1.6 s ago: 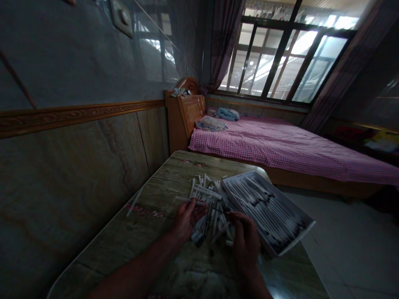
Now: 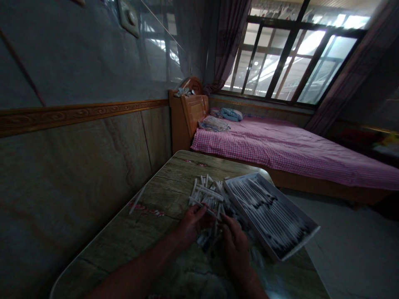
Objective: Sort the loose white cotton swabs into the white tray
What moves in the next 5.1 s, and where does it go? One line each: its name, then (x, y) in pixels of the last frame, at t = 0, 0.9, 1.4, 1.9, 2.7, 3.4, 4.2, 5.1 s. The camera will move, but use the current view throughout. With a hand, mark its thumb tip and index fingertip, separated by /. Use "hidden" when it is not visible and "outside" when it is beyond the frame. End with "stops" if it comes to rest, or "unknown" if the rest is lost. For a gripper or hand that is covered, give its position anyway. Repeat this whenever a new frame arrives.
white pen barrel: (208, 211) (201, 206) (202, 208) (205, 212) stops
left hand: (207, 206)/(205, 207) (206, 205)/(204, 206) (210, 210)/(207, 210) (213, 215)/(210, 213) (214, 215)/(210, 213) (215, 217)/(211, 215) (216, 217)/(212, 217) (218, 219)/(213, 220)
right hand: (224, 226)/(219, 218) (214, 253)/(211, 254) (225, 229)/(222, 227) (223, 226)/(222, 224) (224, 225)/(223, 223) (224, 226)/(222, 225) (223, 226)/(221, 219) (222, 229)/(218, 234)

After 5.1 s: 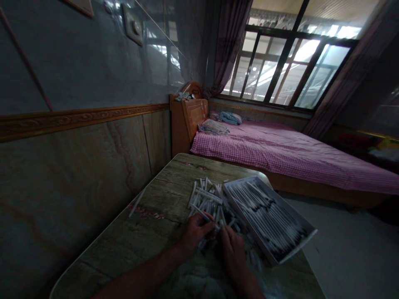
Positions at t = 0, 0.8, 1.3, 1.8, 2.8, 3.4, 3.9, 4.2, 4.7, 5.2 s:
white pen barrel: (205, 216) (206, 217) (206, 216) (206, 216) (206, 216) (206, 218) (207, 215) (270, 207) (267, 194) hidden
left hand: (217, 222)/(213, 223) (216, 221)/(212, 222) (216, 221)/(213, 222) (217, 223)/(212, 223) (218, 223)/(213, 223) (217, 224)/(213, 224) (211, 222)/(211, 218) (199, 212)/(200, 210) (189, 207)/(189, 203) (188, 209)/(190, 205)
right hand: (221, 232)/(217, 238) (219, 230)/(218, 239) (220, 229)/(218, 240) (219, 228)/(217, 241) (218, 234)/(214, 237) (222, 235)/(215, 234) (225, 230)/(218, 228) (278, 212)/(272, 213) (279, 197)/(275, 198) (218, 202)/(215, 199)

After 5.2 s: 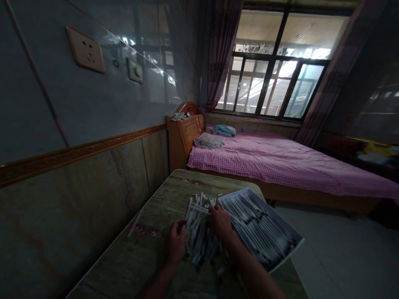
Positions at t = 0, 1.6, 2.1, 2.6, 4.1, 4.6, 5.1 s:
white pen barrel: hidden hidden (207, 272) (208, 272) (205, 269) (204, 275) (209, 282)
thin dark pen refill: hidden hidden hidden hidden hidden (246, 278) (231, 272)
left hand: (184, 225)/(185, 221) (179, 254)/(182, 258) (202, 283)/(203, 275) (203, 283)/(209, 275) (202, 284)/(207, 274) (200, 285)/(208, 274) (201, 289)/(210, 279)
right hand: (212, 216)/(209, 214) (213, 273)/(210, 269) (231, 246)/(229, 245) unknown

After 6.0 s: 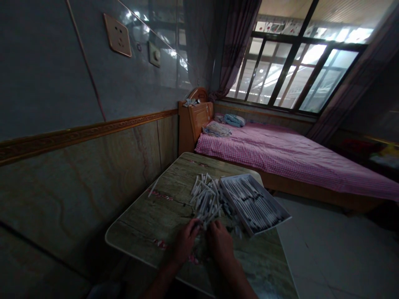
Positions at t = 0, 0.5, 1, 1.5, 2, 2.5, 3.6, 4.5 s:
white pen barrel: (199, 226) (209, 226) (211, 226) (211, 227) (211, 228) (211, 228) (211, 231) (213, 237)
left hand: (198, 226)/(201, 221) (201, 232)/(208, 228) (201, 233)/(208, 228) (202, 233)/(208, 229) (201, 234)/(208, 229) (200, 234)/(208, 228) (200, 235)/(209, 232) (199, 240)/(213, 236)
right hand: (211, 231)/(208, 232) (220, 227)/(217, 225) (223, 226)/(218, 223) (221, 226)/(218, 224) (221, 227)/(217, 225) (221, 228)/(218, 226) (223, 231)/(218, 232) (220, 231)/(217, 240)

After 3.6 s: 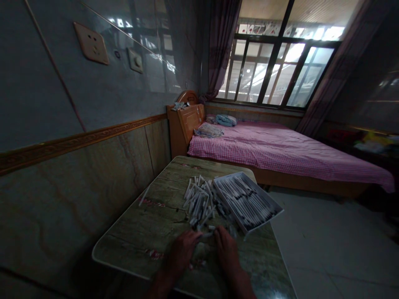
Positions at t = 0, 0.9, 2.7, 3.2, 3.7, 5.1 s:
left hand: (194, 239)/(203, 235) (194, 245)/(207, 239) (196, 227)/(197, 228) (196, 226)/(197, 228) (196, 226)/(197, 228) (202, 229)/(202, 231)
right hand: (217, 232)/(212, 234) (214, 233)/(211, 242) (216, 234)/(211, 243) unknown

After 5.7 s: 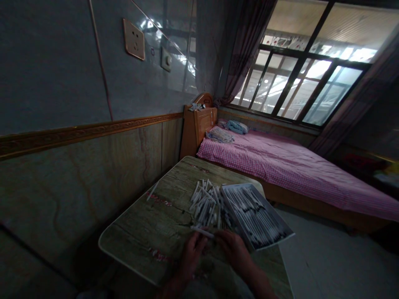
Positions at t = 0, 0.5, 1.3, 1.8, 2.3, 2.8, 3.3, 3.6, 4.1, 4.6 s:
white pen barrel: (203, 232) (200, 235) (193, 231) (191, 227) (192, 228) (191, 227) (193, 227) (194, 227) (189, 227) (192, 225)
left hand: (207, 237)/(208, 231) (205, 234)/(203, 235) (198, 229)/(198, 233) (197, 229)/(196, 230) (193, 226)/(193, 230) (199, 228)/(197, 230) (200, 229)/(198, 230) (201, 229)/(200, 229) (193, 225)/(194, 227) (191, 223)/(192, 223)
right hand: (218, 238)/(212, 239) (215, 239)/(211, 251) unknown

